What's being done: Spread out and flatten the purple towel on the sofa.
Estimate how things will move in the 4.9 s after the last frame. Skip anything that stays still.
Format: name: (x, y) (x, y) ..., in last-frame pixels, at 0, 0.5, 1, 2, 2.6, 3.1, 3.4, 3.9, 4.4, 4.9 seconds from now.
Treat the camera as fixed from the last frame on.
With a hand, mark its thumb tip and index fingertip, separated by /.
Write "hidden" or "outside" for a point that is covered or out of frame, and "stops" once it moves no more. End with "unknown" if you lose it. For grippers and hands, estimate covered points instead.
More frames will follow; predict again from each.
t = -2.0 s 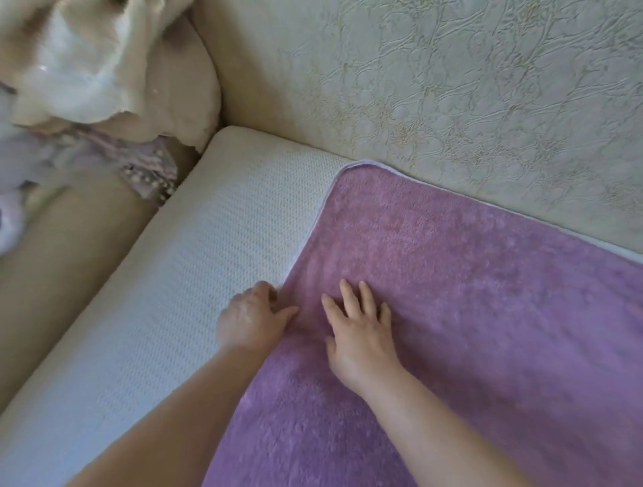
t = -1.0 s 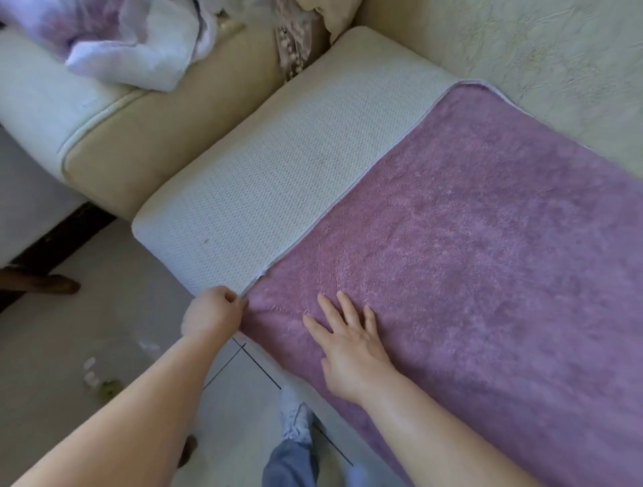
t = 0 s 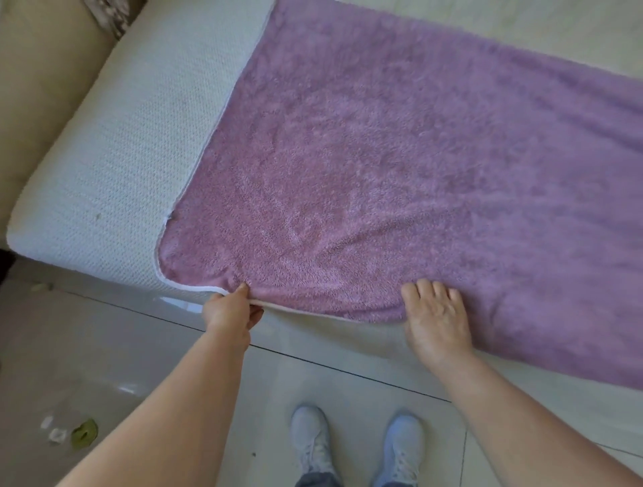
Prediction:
purple towel: (452, 191) (494, 205) (557, 220) outside outside outside outside outside outside outside
left hand: (244, 284)/(242, 289) (386, 316)/(384, 318) (392, 326)/(396, 346) outside outside outside outside outside outside outside
right hand: (423, 317)/(410, 306) (482, 366)/(482, 339) (523, 388)/(506, 377) outside outside outside outside outside outside outside

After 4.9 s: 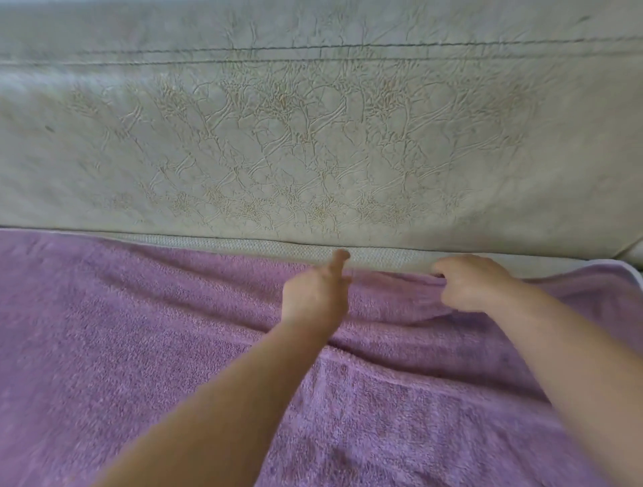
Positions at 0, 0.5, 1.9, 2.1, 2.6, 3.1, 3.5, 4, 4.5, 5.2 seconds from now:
purple towel: (311, 382) (345, 370) (461, 367) (454, 363) (449, 398) (399, 437) (422, 473) outside outside outside
left hand: (349, 271)/(346, 252) (370, 290)/(368, 255) (443, 253)/(443, 245) (453, 259)/(445, 261) (496, 329)/(480, 285) outside outside outside outside outside
right hand: (450, 291)/(447, 288) (465, 273)/(467, 260) (621, 267)/(640, 259) (589, 266)/(596, 259) (566, 323)/(596, 299) outside outside outside outside outside

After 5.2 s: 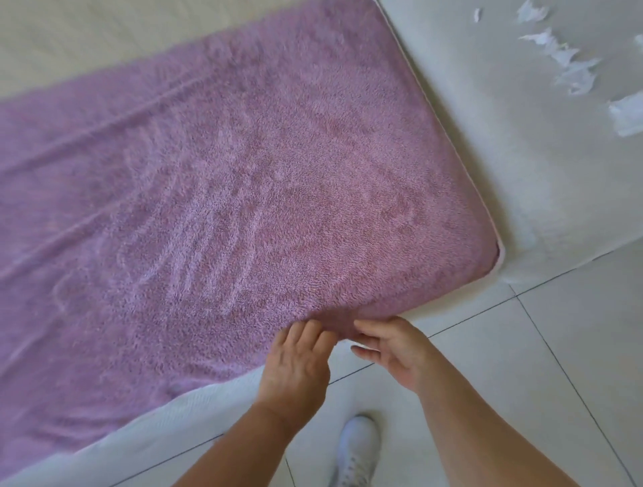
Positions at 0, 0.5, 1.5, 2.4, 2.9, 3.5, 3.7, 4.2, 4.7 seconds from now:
purple towel: (221, 211) (129, 253) outside outside outside outside outside outside outside
left hand: (322, 367)/(335, 348) (239, 421)/(249, 410) outside outside outside outside outside outside outside
right hand: (352, 324)/(344, 313) (260, 355)/(253, 360) (37, 460)/(33, 481) outside outside outside outside outside outside

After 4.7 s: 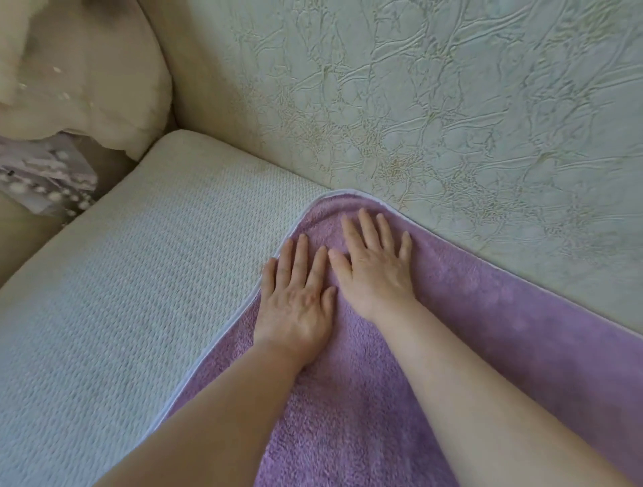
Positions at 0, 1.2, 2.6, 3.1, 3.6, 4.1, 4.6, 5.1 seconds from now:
purple towel: (472, 351) outside outside outside outside outside outside outside
left hand: (331, 285)/(320, 241) outside outside outside outside outside outside unknown
right hand: (333, 246)/(346, 211) outside outside outside unknown

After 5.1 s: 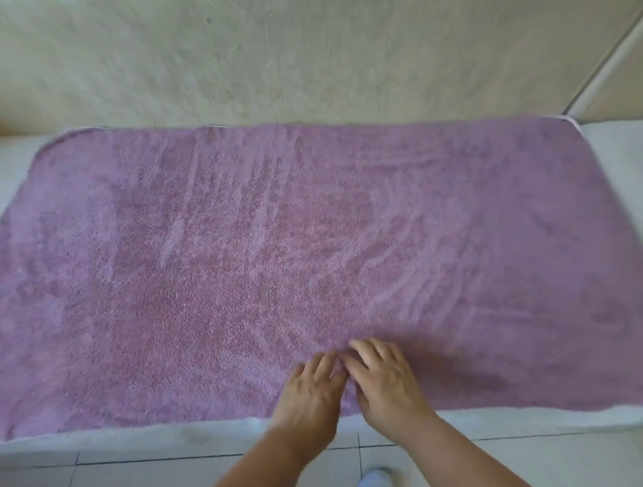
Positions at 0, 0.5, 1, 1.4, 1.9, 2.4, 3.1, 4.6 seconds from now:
purple towel: (316, 266) (313, 264) (330, 226) (343, 226) (342, 227) (354, 222) (375, 243) (467, 227)
left hand: (332, 435)/(344, 392) (349, 306)/(351, 278) (348, 213)/(346, 195) (347, 155)/(342, 140) (349, 135)/(341, 123) (389, 196)/(376, 184) (461, 304)/(458, 275) outside
right hand: (362, 392)/(346, 368) (367, 338)/(365, 309) (351, 226)/(353, 220) (351, 156)/(352, 141) (351, 138)/(359, 123) (407, 195)/(413, 180) (496, 344)/(504, 326) outside

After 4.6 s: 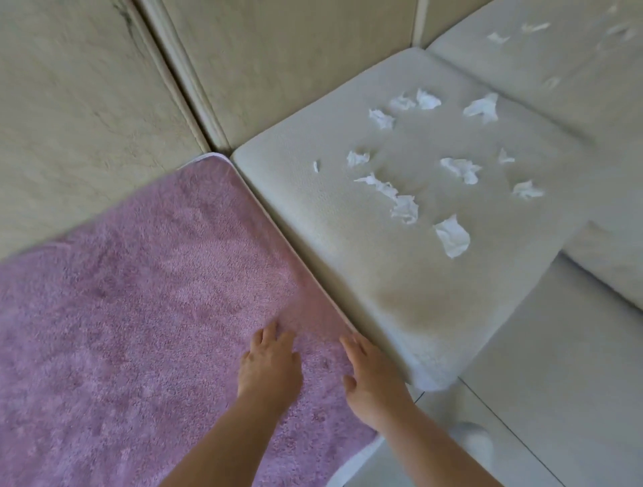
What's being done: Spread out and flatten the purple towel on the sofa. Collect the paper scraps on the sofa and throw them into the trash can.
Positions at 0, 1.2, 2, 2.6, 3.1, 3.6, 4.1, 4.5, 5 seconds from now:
purple towel: (151, 341) (208, 287) stops
crumpled paper scrap: (405, 209) (409, 196) hidden hidden hidden hidden hidden hidden hidden
small triangular paper scrap: (505, 157) (505, 157) (505, 157) (498, 146) hidden hidden hidden hidden hidden
crumpled paper scrap: (526, 190) (532, 170) hidden hidden hidden hidden hidden hidden hidden
three-lobed paper scrap: (483, 106) (483, 106) (483, 106) (483, 106) (470, 115) (446, 104) (468, 124) (435, 99) hidden
left hand: (297, 345)/(295, 322) (419, 187)/(408, 190) (401, 174)/(400, 188) (434, 143)/(440, 161) (378, 147)/(351, 150) (334, 142)/(331, 143) (361, 127)/(363, 132) (398, 114)/(394, 127) (374, 119)/(373, 132)
right hand: (343, 365)/(341, 327) (522, 188)/(513, 181) (460, 174)/(456, 164) (489, 155)/(499, 139) (475, 95)/(484, 95) (442, 98)/(440, 97) (458, 119)/(465, 120) (427, 92)/(432, 89) (400, 109)/(393, 102)

